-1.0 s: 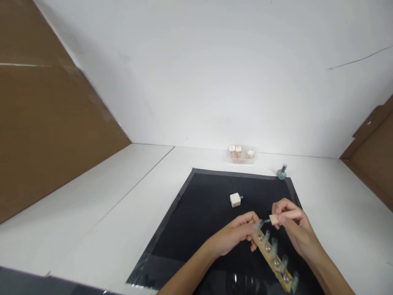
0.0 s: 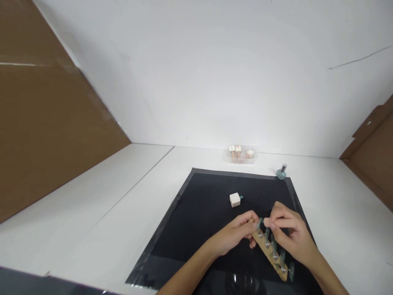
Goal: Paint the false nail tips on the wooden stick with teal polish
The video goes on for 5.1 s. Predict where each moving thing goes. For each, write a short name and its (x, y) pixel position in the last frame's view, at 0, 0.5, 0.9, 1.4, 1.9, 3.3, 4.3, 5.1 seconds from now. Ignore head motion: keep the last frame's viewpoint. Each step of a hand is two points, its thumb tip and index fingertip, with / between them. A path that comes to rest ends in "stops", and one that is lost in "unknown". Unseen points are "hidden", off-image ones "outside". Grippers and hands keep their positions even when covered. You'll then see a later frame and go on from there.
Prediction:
polish brush with pink handle: (276, 222) (274, 223) (275, 223) (276, 222) (278, 221) (277, 217) (281, 211) (282, 206)
right hand: (269, 220)/(272, 233) (270, 221)/(272, 235) (271, 220)/(272, 234) (271, 219)/(273, 232) (273, 218)/(274, 232) (270, 215)/(272, 226) (276, 210)/(278, 222) (280, 203)/(274, 209)

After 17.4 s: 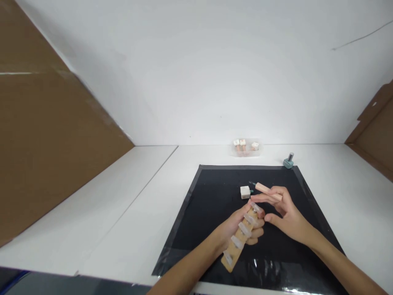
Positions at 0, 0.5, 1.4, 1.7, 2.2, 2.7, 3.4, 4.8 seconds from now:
wooden stick with clear nail tips: (241, 238) (241, 239) (264, 204) (279, 236) (275, 234) (272, 214) (272, 213) (275, 210)
polish brush with pink handle: (266, 190) (262, 192) (290, 178) (302, 172) (296, 188) (283, 188) (277, 188) (286, 191)
left hand: (253, 199)/(257, 218) (254, 200)/(262, 219) (237, 200)/(239, 205) (251, 219)/(252, 223) (257, 224)/(257, 228) (257, 205)/(255, 213) (258, 203)/(255, 211) (257, 201)/(253, 208)
right hand: (267, 213)/(268, 195) (257, 219)/(265, 201) (289, 216)/(299, 190) (313, 189)/(312, 181) (307, 183)/(295, 186) (299, 200)/(282, 190) (288, 200)/(271, 193) (291, 197)/(283, 196)

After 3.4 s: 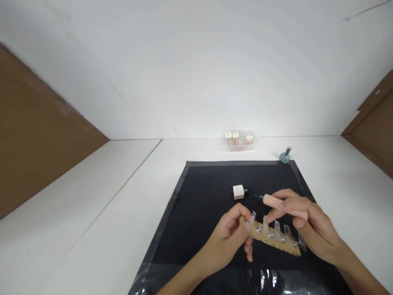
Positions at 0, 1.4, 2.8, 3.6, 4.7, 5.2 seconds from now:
polish brush with pink handle: (281, 206) (293, 209) (289, 221) (288, 221) (288, 214) (289, 215)
left hand: (253, 220)/(249, 227) (252, 218)/(247, 222) (259, 226)/(254, 232) (260, 226)/(255, 232) (258, 234)/(256, 239) (258, 236)/(256, 239)
right hand: (298, 224)/(273, 214) (300, 217)/(289, 217) (293, 221)/(280, 221) (290, 222)/(280, 225) (284, 212)/(283, 226) (285, 210)/(283, 222)

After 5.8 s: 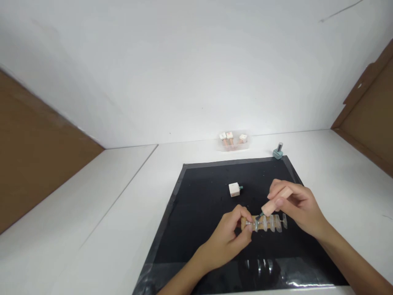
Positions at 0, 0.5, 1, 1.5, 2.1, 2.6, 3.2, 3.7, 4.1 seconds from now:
wooden stick with clear nail tips: (265, 223) (272, 240) (274, 254) (273, 258) (268, 262) (267, 263) (259, 266) (263, 264) (264, 262)
polish brush with pink handle: (275, 202) (274, 201) (271, 207) (276, 204) (278, 199) (273, 216) (279, 211) (276, 214) (270, 216)
left hand: (252, 225)/(250, 227) (249, 224)/(245, 229) (246, 224)/(244, 228) (245, 225)/(244, 229) (246, 228)/(245, 230) (248, 229)/(249, 233) (243, 234)/(244, 237) (242, 230)/(243, 232) (245, 229)/(244, 230)
right hand: (271, 198)/(270, 206) (276, 196)/(267, 200) (277, 203)/(267, 206) (278, 205)/(269, 208) (286, 206)/(275, 203) (269, 221)/(264, 223) (273, 215)/(267, 220) (274, 217)/(266, 220) (270, 220)/(262, 220)

